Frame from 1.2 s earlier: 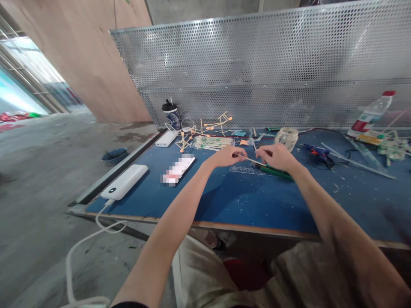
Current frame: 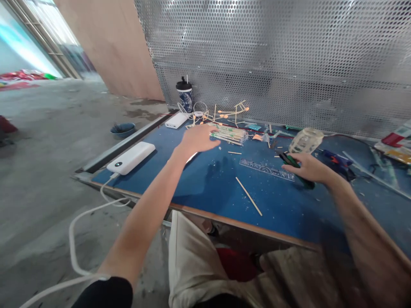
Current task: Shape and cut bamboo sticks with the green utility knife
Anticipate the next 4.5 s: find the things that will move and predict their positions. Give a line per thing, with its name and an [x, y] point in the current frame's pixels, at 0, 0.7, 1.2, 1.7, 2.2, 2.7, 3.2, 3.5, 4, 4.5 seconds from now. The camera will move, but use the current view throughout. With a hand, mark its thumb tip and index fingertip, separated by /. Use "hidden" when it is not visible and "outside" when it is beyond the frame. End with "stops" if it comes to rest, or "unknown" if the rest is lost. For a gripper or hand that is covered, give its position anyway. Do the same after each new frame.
long bamboo stick: [249, 196] [249, 196] [249, 196] [249, 196] [249, 196] [254, 199] [258, 197] stops
green utility knife: [297, 169] [299, 174] [300, 174] [294, 172] [288, 170] [279, 173] [268, 177] [267, 177] [265, 180] [269, 180]
left hand: [219, 143]/[217, 131] [202, 153]/[192, 138] [201, 153]/[191, 138] [203, 154]/[192, 138] [244, 182]/[248, 182] [244, 186]/[245, 186] [250, 184]/[249, 186] [250, 184]/[249, 185] [252, 184]/[249, 185] [253, 182]/[248, 185]
right hand: [283, 167]/[292, 168] [277, 171]/[281, 171] [276, 172]/[283, 172] unknown

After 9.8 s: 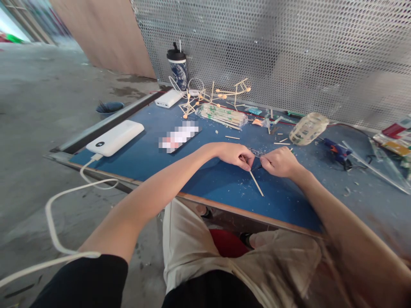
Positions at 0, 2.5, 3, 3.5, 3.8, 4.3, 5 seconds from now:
right hand: [259, 166]/[262, 160] [261, 162]/[265, 157] [258, 162]/[261, 156] [253, 164]/[256, 157] [259, 163]/[266, 160] [260, 158]/[265, 169] [259, 160]/[266, 166]

